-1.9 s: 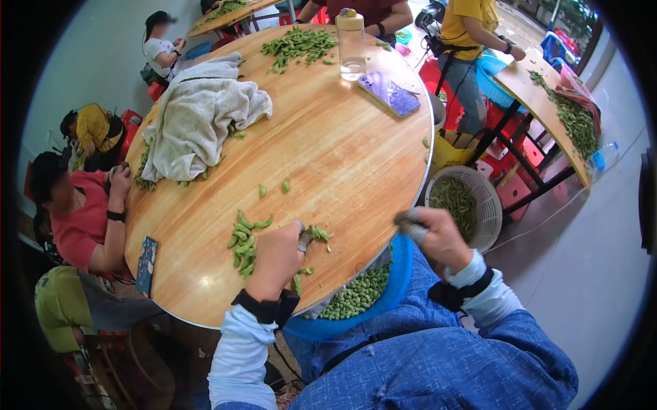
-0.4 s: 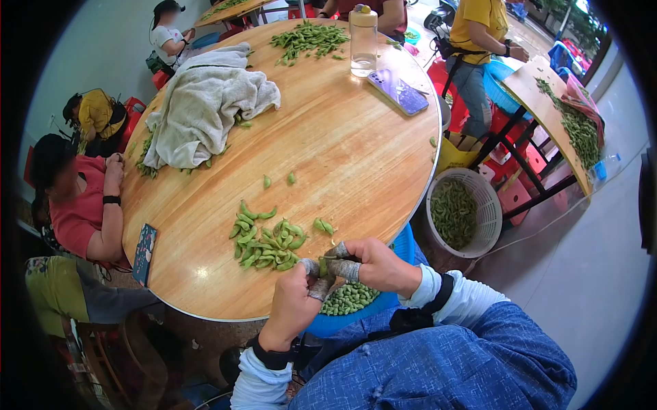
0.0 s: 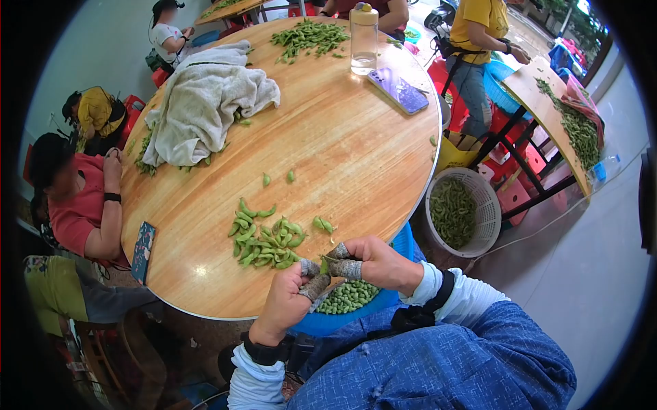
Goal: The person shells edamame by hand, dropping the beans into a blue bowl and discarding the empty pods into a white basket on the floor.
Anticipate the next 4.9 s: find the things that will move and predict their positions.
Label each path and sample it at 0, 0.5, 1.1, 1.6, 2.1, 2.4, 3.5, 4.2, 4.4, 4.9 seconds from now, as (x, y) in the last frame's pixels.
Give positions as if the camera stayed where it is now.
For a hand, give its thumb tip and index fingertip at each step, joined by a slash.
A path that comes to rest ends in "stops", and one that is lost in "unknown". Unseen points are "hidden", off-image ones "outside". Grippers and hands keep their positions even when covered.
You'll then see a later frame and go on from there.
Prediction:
green edamame pod: (324, 266) (326, 270) (325, 267) (324, 284) hidden hidden hidden hidden hidden hidden
green edamame pod: (325, 224) (325, 224) (325, 224) (325, 224) (325, 224) (325, 224) (326, 255) (326, 260) (328, 261) (333, 264)
left hand: (328, 282)/(326, 273) (333, 287)/(332, 279) (328, 278)/(323, 273) (323, 285)/(329, 276) (355, 312)/(369, 300) (354, 310)/(364, 300) (319, 260)/(319, 253) (323, 269)/(322, 270) (326, 269)/(324, 272) (330, 272)/(330, 274)
right hand: (331, 268)/(323, 268) (332, 272)/(324, 273) (332, 274)/(326, 273) (343, 289)/(340, 279) (462, 218)/(462, 213) (351, 230)/(341, 218) (332, 253)/(324, 250) (337, 263)/(328, 263) (337, 264)/(329, 265) (343, 268)/(334, 268)

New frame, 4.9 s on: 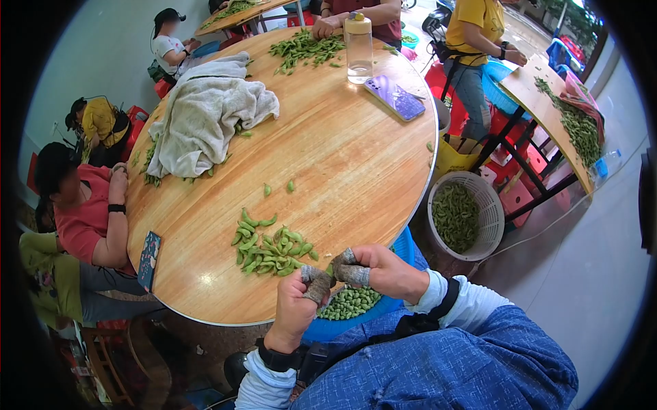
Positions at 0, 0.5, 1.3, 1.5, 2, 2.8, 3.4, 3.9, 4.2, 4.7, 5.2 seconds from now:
green edamame pod: (331, 271) (331, 274) (329, 293) (364, 275) hidden hidden hidden hidden hidden hidden hidden
green edamame pod: hidden hidden hidden hidden hidden hidden hidden (325, 261) (332, 263) (330, 275) (328, 276)
left hand: (328, 279)/(327, 281) (331, 286)/(329, 284) (330, 295)/(334, 289) (342, 300)/(349, 293) (310, 249)/(303, 244) (302, 245)/(299, 239) (317, 266)/(327, 269) (323, 276)/(317, 262) (322, 287)/(323, 270) (328, 290)/(326, 280) (331, 293)/(338, 286)
right hand: (339, 274)/(331, 275) (336, 278)/(332, 279) (350, 299)/(342, 291) (377, 286)/(369, 278) (407, 241)/(404, 228) (355, 259)/(351, 242) (344, 259)/(330, 247) (338, 266)/(330, 264) (336, 267)/(329, 269) (337, 275)/(332, 274) (339, 275)/(332, 276)

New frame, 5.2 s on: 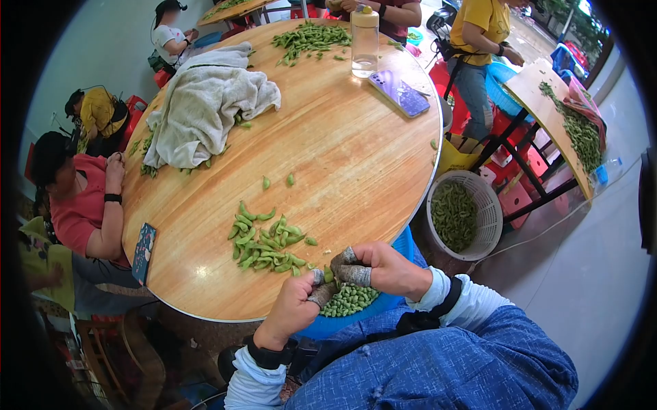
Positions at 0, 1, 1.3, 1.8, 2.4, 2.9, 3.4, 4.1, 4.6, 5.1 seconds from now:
green edamame pod: (328, 274) (333, 284) (333, 282) (335, 281) (329, 279) (338, 293) hidden hidden hidden hidden
left hand: (331, 292)/(338, 284) (343, 297)/(348, 301) (340, 300)/(347, 295) (328, 302)/(322, 298) (326, 293)/(328, 277) (331, 296)/(336, 285) (345, 312)/(355, 303) (302, 253)/(303, 245) (311, 263)/(310, 254) (321, 267)/(315, 259)
right hand: (340, 273)/(333, 275) (344, 283)/(339, 283) (342, 279)/(337, 279) (343, 282)/(336, 283) (339, 286)/(335, 284) (361, 301)/(351, 294) (415, 263)/(408, 257) (356, 254)/(350, 237) (363, 256)/(358, 242) (333, 254)/(326, 253)

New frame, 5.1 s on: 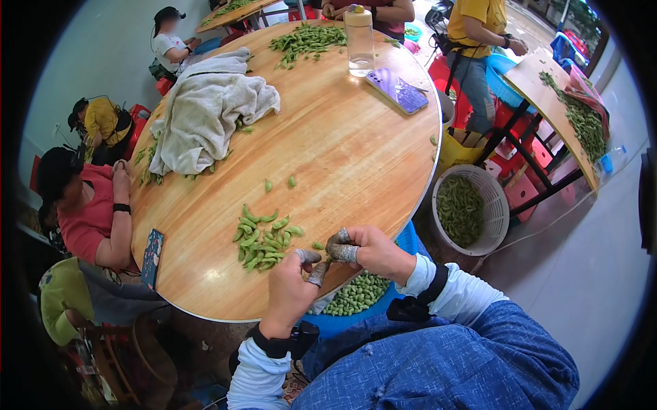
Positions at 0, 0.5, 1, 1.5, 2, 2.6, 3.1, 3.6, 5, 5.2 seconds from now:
green edamame pod: (327, 260) (329, 261) (329, 256) (329, 258) (329, 255) (332, 270) (333, 290) hidden hidden hidden
small green edamame pod: hidden hidden hidden hidden hidden hidden (366, 253) (366, 253) hidden (365, 231)
left hand: (322, 266)/(316, 258) (323, 265)/(321, 264) (318, 265)/(316, 263) (320, 270)/(318, 265) (322, 271)/(319, 266) (330, 284)/(329, 277) (332, 298)/(336, 281) (298, 283)/(289, 277) (332, 317)/(333, 306) (308, 285)/(305, 275)
right hand: (333, 253)/(327, 252) (337, 253)/(328, 250) (339, 262)/(328, 260) (337, 262)/(328, 265) (333, 263)/(327, 266) (340, 282)/(335, 280) (354, 293)/(347, 288) (436, 220)/(430, 209) (351, 280)/(332, 271) (391, 239)/(373, 225)

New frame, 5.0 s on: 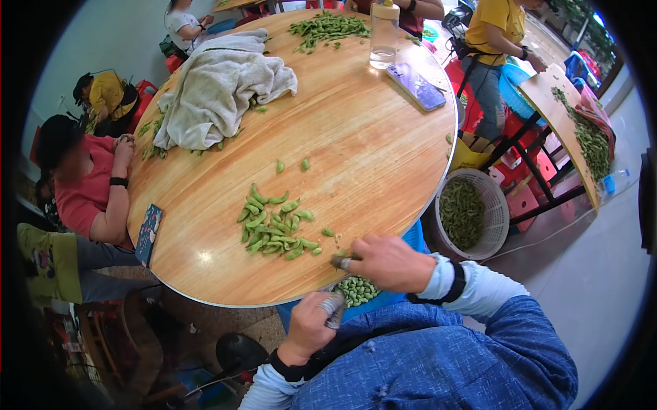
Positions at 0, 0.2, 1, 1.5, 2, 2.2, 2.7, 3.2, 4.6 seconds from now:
small green edamame pod: hidden (380, 220) (392, 213) (387, 211) (395, 212) (398, 213) (406, 215) stops
left hand: (338, 308)/(340, 296) (317, 273)/(314, 261) (320, 260)/(319, 246) (302, 262)/(298, 249) (317, 253)/(318, 245) (319, 257)/(320, 252) (339, 266)/(341, 249) (343, 273)/(329, 255) (309, 237)/(303, 237)
right hand: (362, 269)/(343, 259) (405, 231)/(389, 215) (413, 227)/(407, 218) (403, 214)/(396, 207) (381, 226)/(380, 219) (378, 229)/(374, 223) (344, 261)/(338, 253) (348, 261)/(341, 253) (350, 274)/(341, 266)

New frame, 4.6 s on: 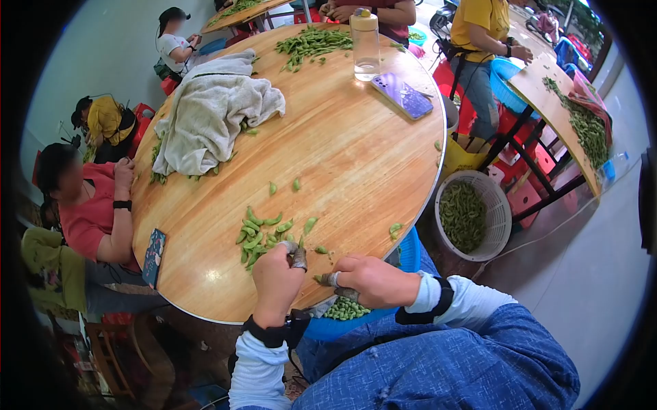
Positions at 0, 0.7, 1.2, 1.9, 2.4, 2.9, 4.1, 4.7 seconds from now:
green edamame pod: (301, 244) (326, 272) (330, 276) (332, 279) (325, 285) (324, 285) (400, 206) (400, 206)
left hand: (302, 255)/(297, 256) (317, 278)/(318, 275) (320, 282)/(321, 277) (326, 293)/(321, 276) (316, 279)/(323, 285) (326, 294)/(331, 287) (264, 246)/(267, 241) (292, 256)/(290, 247)
right hand: (343, 289)/(333, 282) (335, 271)/(330, 272) (337, 276)/(333, 277) (334, 276)/(332, 279) (337, 283)/(328, 283) (348, 294)/(338, 287) (364, 259)/(354, 252) (387, 240)/(380, 229)

